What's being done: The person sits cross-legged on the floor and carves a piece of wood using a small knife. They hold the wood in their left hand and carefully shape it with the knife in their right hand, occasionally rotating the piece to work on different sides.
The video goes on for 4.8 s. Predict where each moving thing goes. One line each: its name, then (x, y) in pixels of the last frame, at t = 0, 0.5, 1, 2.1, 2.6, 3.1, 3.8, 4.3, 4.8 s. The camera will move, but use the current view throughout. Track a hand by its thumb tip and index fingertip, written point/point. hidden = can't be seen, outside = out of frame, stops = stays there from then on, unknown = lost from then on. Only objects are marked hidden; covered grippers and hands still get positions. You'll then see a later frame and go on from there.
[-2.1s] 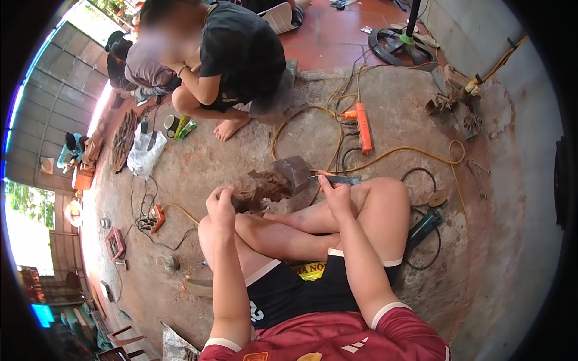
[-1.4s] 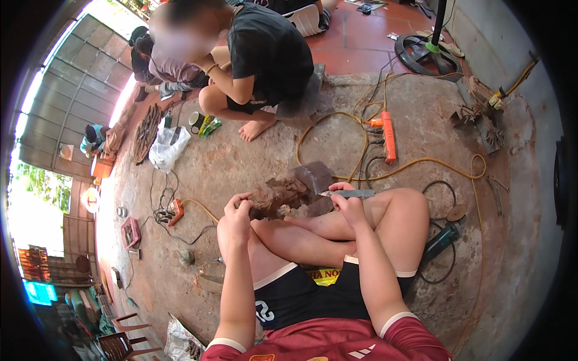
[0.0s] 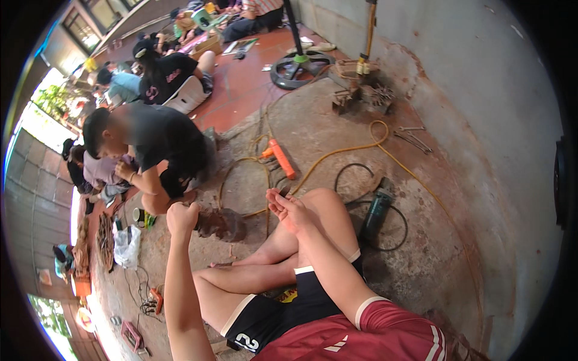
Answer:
carved wooden figurine: (217, 223) (232, 244) (238, 251) (247, 252) (248, 252) (248, 253) (248, 251) (243, 252) (232, 252)
flat steel carving knife: (281, 190) (269, 207) (254, 224) (254, 237) (257, 224) (256, 232) (257, 222) (258, 223) (264, 212)
left hand: (195, 204)/(187, 211) (248, 270)/(236, 265) (262, 281)/(239, 274) (276, 283)/(262, 271) (280, 282)/(266, 272) (281, 283)/(266, 271) (281, 282)/(267, 270) (275, 281)/(261, 273) (257, 275)/(227, 271)
right hand: (282, 194)/(275, 189) (276, 193)/(267, 197) (253, 217)/(251, 220) (250, 234)/(251, 240) (250, 232)/(252, 235) (252, 238)/(255, 240) (250, 228)/(254, 229) (255, 221)/(254, 225) (262, 209)/(260, 214)

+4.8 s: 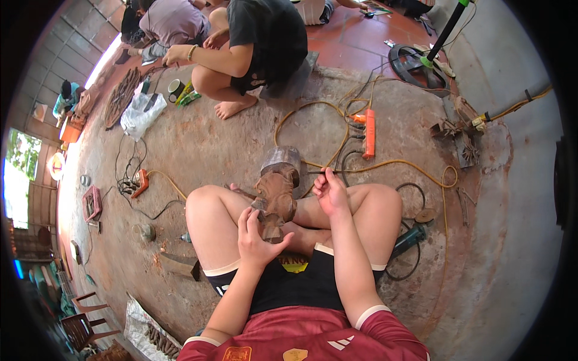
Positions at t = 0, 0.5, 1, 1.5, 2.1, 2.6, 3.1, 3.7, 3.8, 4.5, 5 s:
carved wooden figurine: (276, 193) (274, 180) (279, 194) stops
flat steel carving knife: (329, 172) (328, 171) (312, 178) (304, 184) (307, 181) (315, 178) (305, 183) (309, 180) (305, 182) (306, 183) (313, 180)
left hand: (286, 231)/(258, 211) (271, 211)/(246, 188) (267, 240)/(253, 207) (269, 248)/(256, 214) (269, 251)/(259, 219) (270, 251)/(257, 219) (269, 248)/(255, 216) stops
right hand: (329, 168)/(323, 170) (327, 165)/(322, 171) (300, 182)/(300, 180) (294, 190)/(293, 188) (295, 189)/(294, 188) (301, 182)/(300, 181) (295, 188)/(294, 187) (299, 182)/(299, 187) (296, 185)/(298, 190) (295, 187)/(300, 193) (300, 182)/(302, 189)

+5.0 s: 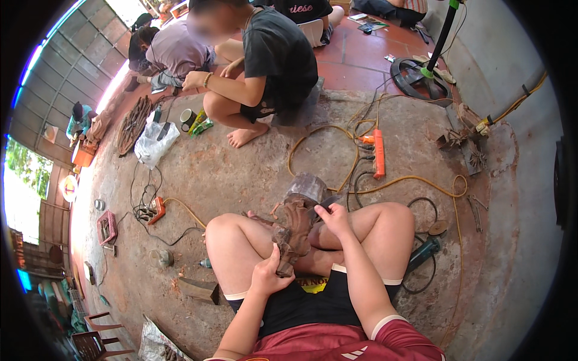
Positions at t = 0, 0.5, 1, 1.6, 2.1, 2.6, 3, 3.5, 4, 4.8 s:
flat steel carving knife: (326, 204) (318, 207) (330, 202) (321, 205) (325, 204) (325, 203) (320, 206) (334, 198) (331, 208) (338, 200)
left hand: (291, 270)/(276, 242) (290, 271)/(274, 242) (291, 270)/(276, 242) (288, 271)/(273, 242) (288, 270)/(274, 241) (288, 270)/(274, 241) (287, 270)/(273, 241) (288, 270)/(273, 241) (280, 257)/(261, 236) (283, 260)/(263, 236)
right hand: (313, 207)/(316, 213) (309, 212)/(312, 217) (315, 207)/(318, 212) (310, 211)/(313, 216) (313, 208)/(317, 215) (313, 206)/(317, 213) (311, 210)/(314, 216) (320, 201)/(322, 207) (323, 208)/(323, 212) (328, 198)/(326, 202)

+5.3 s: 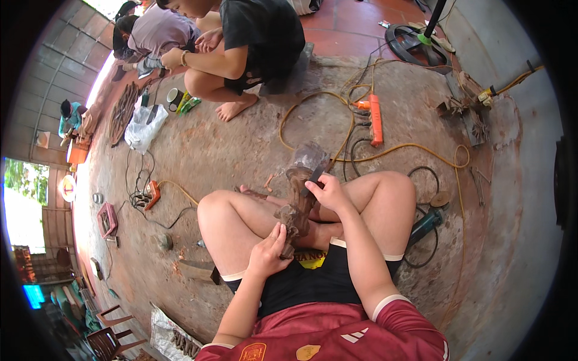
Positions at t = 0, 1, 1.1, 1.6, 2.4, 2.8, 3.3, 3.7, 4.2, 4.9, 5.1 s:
flat steel carving knife: (317, 173) (322, 172) (318, 175) (318, 175) (326, 170) (317, 179) (322, 171) (321, 173) (326, 169) (331, 168) (324, 173)
right hand: (308, 180)/(312, 182) (310, 186)/(315, 185) (309, 190)/(313, 189) (311, 187)/(314, 186) (311, 183)/(316, 184) (307, 192)/(314, 194) (309, 185)/(316, 187) (307, 189)/(316, 191) (312, 184)/(317, 184) stops

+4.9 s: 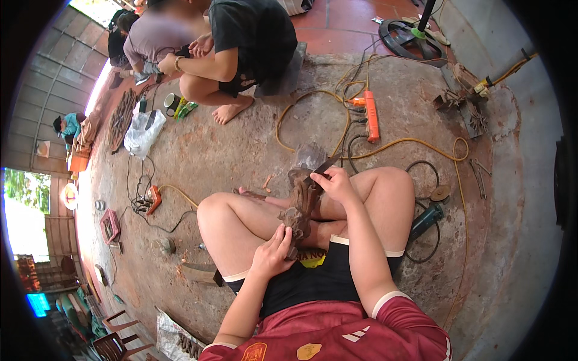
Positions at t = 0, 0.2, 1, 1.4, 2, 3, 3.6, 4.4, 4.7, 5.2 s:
flat steel carving knife: (325, 166) (318, 171) (319, 167) (314, 176) (317, 175) (325, 169) (316, 175) (347, 159) (317, 173) (319, 171)
right hand: (309, 180)/(313, 180) (309, 182)/(315, 182) (308, 182)/(315, 182) (307, 187)/(312, 187) (309, 186)/(314, 186) (313, 178)/(320, 180) (305, 191)/(311, 192) (329, 161)/(329, 164) (308, 184)/(311, 185) (306, 179)/(309, 178)

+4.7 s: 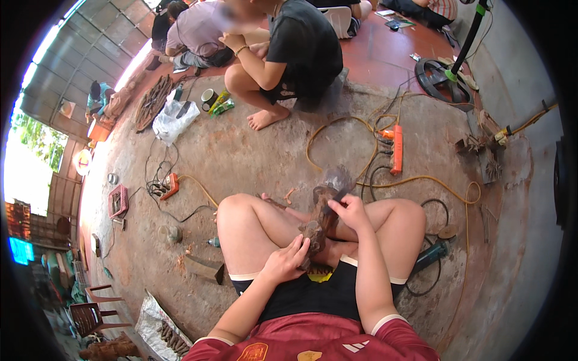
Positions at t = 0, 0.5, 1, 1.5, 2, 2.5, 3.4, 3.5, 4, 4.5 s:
flat steel carving knife: (340, 194) (343, 192) (344, 191) (339, 200) (338, 205) (341, 198) (343, 201) (343, 202) (346, 199) (350, 204)

